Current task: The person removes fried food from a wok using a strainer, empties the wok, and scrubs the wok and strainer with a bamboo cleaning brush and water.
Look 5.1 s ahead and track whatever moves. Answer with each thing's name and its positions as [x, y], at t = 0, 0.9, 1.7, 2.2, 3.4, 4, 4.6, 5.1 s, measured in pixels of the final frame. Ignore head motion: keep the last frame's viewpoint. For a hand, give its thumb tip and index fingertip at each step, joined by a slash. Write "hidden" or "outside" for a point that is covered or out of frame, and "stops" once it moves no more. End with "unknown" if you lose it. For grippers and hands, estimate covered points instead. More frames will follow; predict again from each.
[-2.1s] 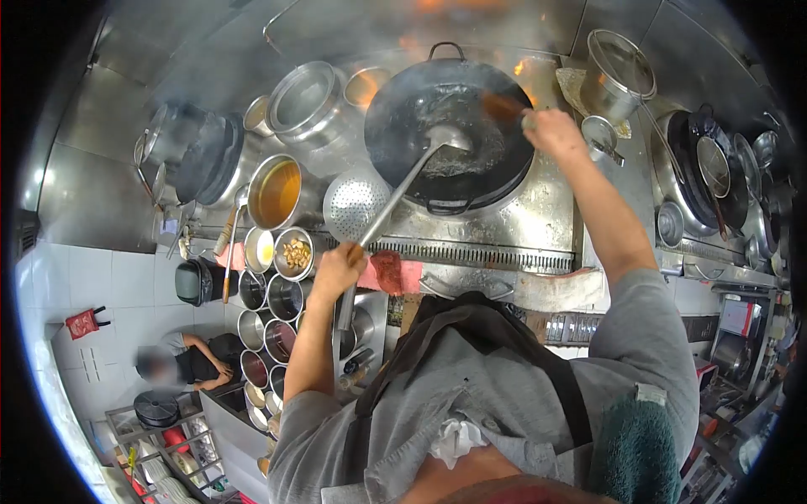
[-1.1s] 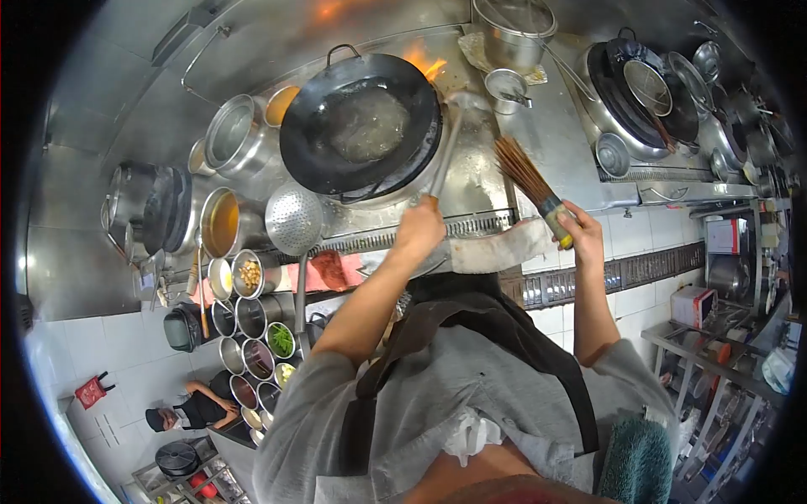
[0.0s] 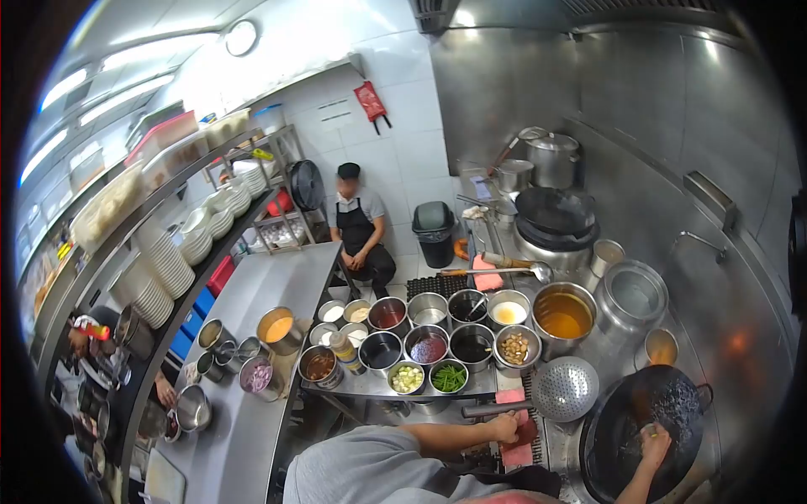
large black wok: [646, 438] [646, 438] [646, 438] [646, 438] [646, 438] [646, 437] [634, 423] [660, 433]
bamboo wok brush: [648, 416] [682, 433] [658, 397] [637, 415] [624, 440] outside outside [594, 485]
dark red cloth: [522, 430] [527, 434] [527, 435] [524, 435] [546, 434] [592, 469] [586, 409] [620, 409]
left hand: [513, 433]/[517, 414] [519, 441]/[528, 425] [521, 442]/[530, 426] [521, 441]/[528, 429] [551, 437]/[556, 431] [602, 466]/[602, 468] [589, 409]/[596, 409] [621, 408]/[627, 396]
right hand: [644, 434]/[658, 422] [673, 445]/[676, 448] [656, 417]/[668, 411] [642, 433]/[645, 430] [627, 462]/[633, 455] outside outside outside/[594, 503]

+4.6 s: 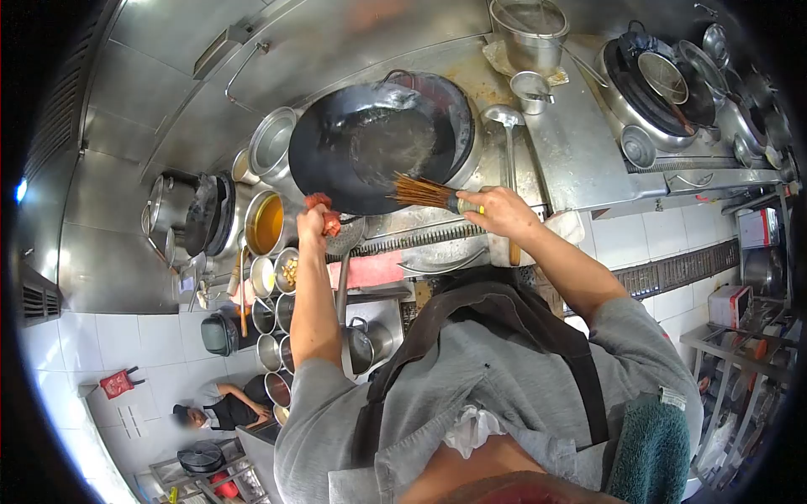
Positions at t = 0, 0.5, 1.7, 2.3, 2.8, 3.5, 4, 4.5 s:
large black wok: [372, 147] [381, 118] [393, 125] stops
steel ladle with wooden handle: [511, 179] [511, 179] [511, 179] [516, 138] [467, 147] [408, 169] [408, 173] [360, 185]
bamboo wok brush: [435, 195] [411, 192] [526, 202] [531, 208] stops
dark red cloth: [323, 213] [311, 182] [379, 196] [372, 255] [375, 265] stops
left hand: [324, 209]/[327, 200] [311, 181]/[304, 174] [370, 189]/[373, 189] [379, 255]/[366, 256] [383, 270]/[359, 261] [420, 213]/[424, 211] [420, 229]/[418, 226] [351, 244]/[352, 238]
right hand: [469, 217]/[462, 195] [433, 203]/[433, 186] [514, 230]/[517, 205] [519, 217]/[531, 198] [497, 216]/[494, 198] [485, 243]/[492, 253] [516, 285]/[516, 280] [529, 294]/[534, 289]

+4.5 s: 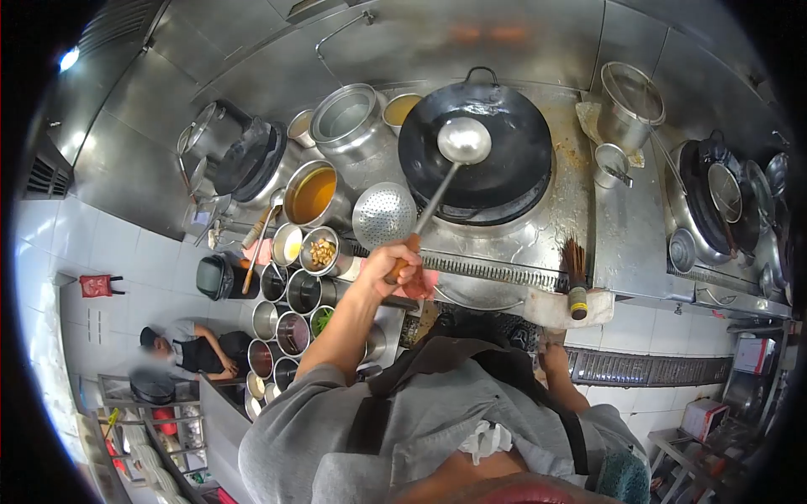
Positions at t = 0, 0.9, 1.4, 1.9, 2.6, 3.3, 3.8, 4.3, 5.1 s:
steel ladle with wooden handle: [436, 199] [320, 133] [326, 167] [349, 157] [327, 128] [326, 122] [363, 142] [319, 129] [337, 139]
long-handled wire mesh strainer: [633, 93] [633, 93] [633, 93] [633, 93] [633, 93] [633, 93] [636, 84] [498, 146] [471, 155]
left hand: [413, 257]/[415, 250] [309, 140]/[306, 141] [280, 195]/[294, 195] [324, 221]/[323, 211] [311, 150]/[312, 151] [293, 140]/[309, 141] [346, 201]/[347, 188] [318, 151]/[316, 153] [294, 168]/[313, 165]
right hand: [542, 353]/[547, 350] [493, 432]/[503, 431] [523, 425]/[530, 421] [537, 424]/[544, 421] [462, 220]/[464, 219] [654, 182]/[665, 163] [636, 172]/[640, 180] [544, 236]/[549, 226] [568, 312]/[568, 316]

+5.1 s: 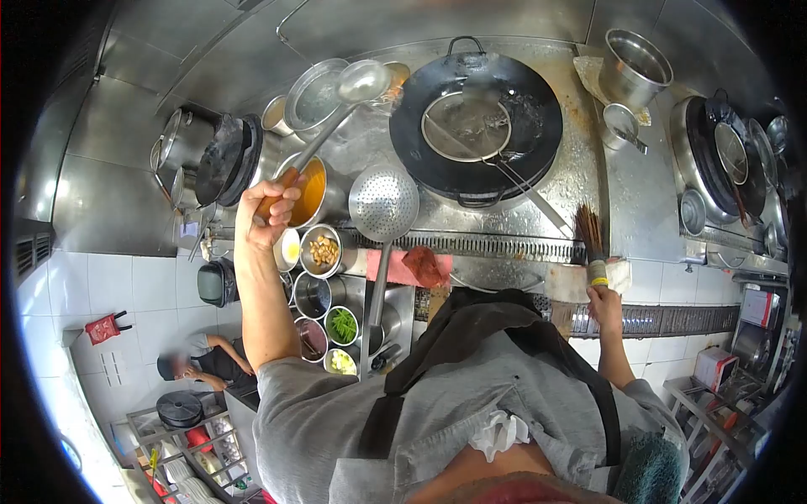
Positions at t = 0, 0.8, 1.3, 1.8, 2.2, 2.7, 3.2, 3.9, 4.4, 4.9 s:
steel ladle with wooden handle: [320, 139] [303, 113] [290, 78] [317, 100] [345, 38] [343, 127] [344, 158] [336, 184] [320, 169] [305, 111]
bamboo wok brush: [594, 249] [594, 250] [594, 250] [594, 248] [603, 223] [571, 73] [587, 123] [590, 130] [592, 219] [570, 245]
left hand: [277, 187]/[299, 177] [309, 127]/[312, 129] [290, 106]/[291, 114] [301, 93]/[295, 98] [328, 70]/[326, 70] [340, 200]/[335, 194] [346, 247]/[339, 228] [342, 274]/[335, 253] [325, 246]/[321, 232] [314, 133]/[311, 138]
right hand: [589, 289]/[589, 292] [595, 339]/[595, 343] [584, 334]/[582, 340] [599, 283]/[611, 269] [625, 254]/[624, 235] [587, 77]/[588, 69] [604, 128]/[602, 122] [604, 142]/[605, 135] [608, 230]/[607, 215] [587, 264]/[591, 247]

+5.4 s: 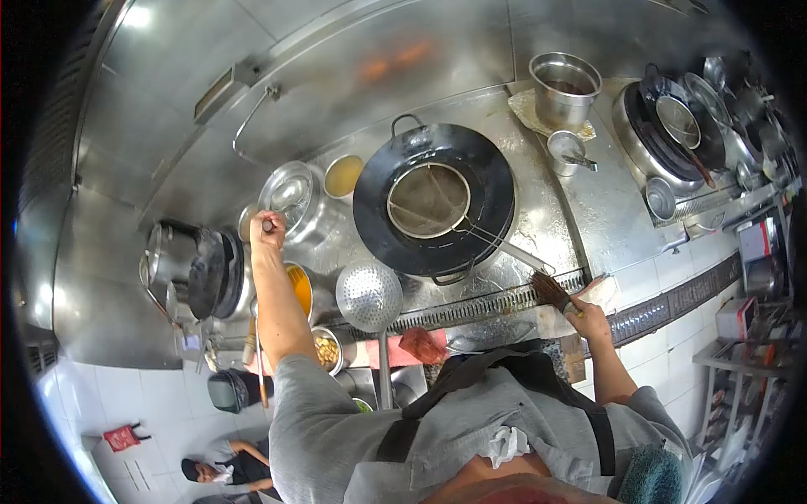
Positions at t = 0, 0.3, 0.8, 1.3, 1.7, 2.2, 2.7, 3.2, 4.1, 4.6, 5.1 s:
steel ladle with wooden handle: [281, 218] [264, 111] [280, 166] [327, 123] [370, 126] [282, 229] [296, 201] [488, 151] [574, 249] stops
bamboo wok brush: [556, 295] [561, 295] [588, 288] [588, 233] [565, 257] [523, 133] [571, 253] [582, 284] [632, 287] [560, 294] [561, 289]
large perforated steel skimmer: [368, 296] [368, 296] [368, 296] [368, 296] [368, 296] [368, 296] [368, 296] [368, 296] [368, 296] [368, 294] [320, 251]
left hand: [268, 206]/[265, 212] [262, 140]/[254, 142] [274, 196]/[272, 195] [326, 175]/[324, 166] [375, 172]/[375, 163] [295, 285]/[290, 275] [312, 273]/[302, 251] [490, 201]/[482, 183] [574, 340]/[571, 321] [386, 387]/[387, 383] [375, 391]/[357, 377]
right hand: [569, 316]/[575, 298] [574, 315]/[577, 299] [601, 307]/[602, 291] [602, 252]/[604, 238] [582, 262]/[582, 258] [535, 145]/[536, 135] [584, 267]/[585, 264] [599, 295]/[597, 280] [650, 314]/[650, 297] [576, 312]/[578, 295] [569, 314]/[573, 293]

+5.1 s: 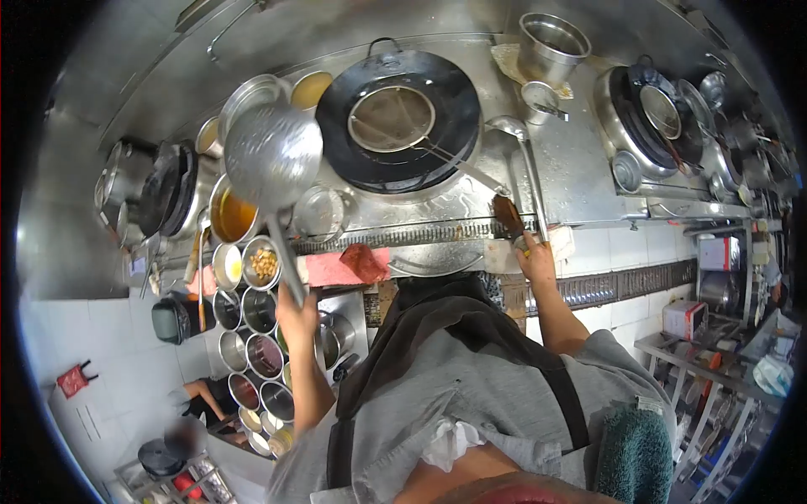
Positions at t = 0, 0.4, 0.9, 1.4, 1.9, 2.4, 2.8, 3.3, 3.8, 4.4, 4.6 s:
bamboo wok brush: [513, 224] [513, 225] [510, 224] [499, 225] [435, 234] [402, 234] [321, 234] [342, 237] [377, 239] [392, 222] [447, 231]
large perforated steel skimmer: [274, 154] [360, 107] [398, 110] [378, 108] stops
shallow round metal dish: [320, 212] [320, 212] [320, 212] [320, 212] [314, 212] [308, 185] stops
left hand: [309, 296]/[291, 281] [354, 181]/[348, 184] [419, 156]/[402, 153] [360, 270]/[346, 255] [335, 230]/[332, 229] [317, 177]/[315, 174] [328, 300]/[326, 294] [357, 269]/[340, 262] [363, 276]/[348, 267] [365, 275]/[350, 265] [365, 274]/[347, 260]
right hand: [519, 251]/[526, 230] [521, 253]/[528, 231] [519, 250]/[524, 229] [513, 244]/[517, 226] [452, 255]/[456, 231] [424, 259]/[427, 234] [339, 236]/[332, 220] [357, 228]/[357, 226] [402, 243]/[392, 234] [408, 229]/[408, 222] [456, 232]/[460, 218]

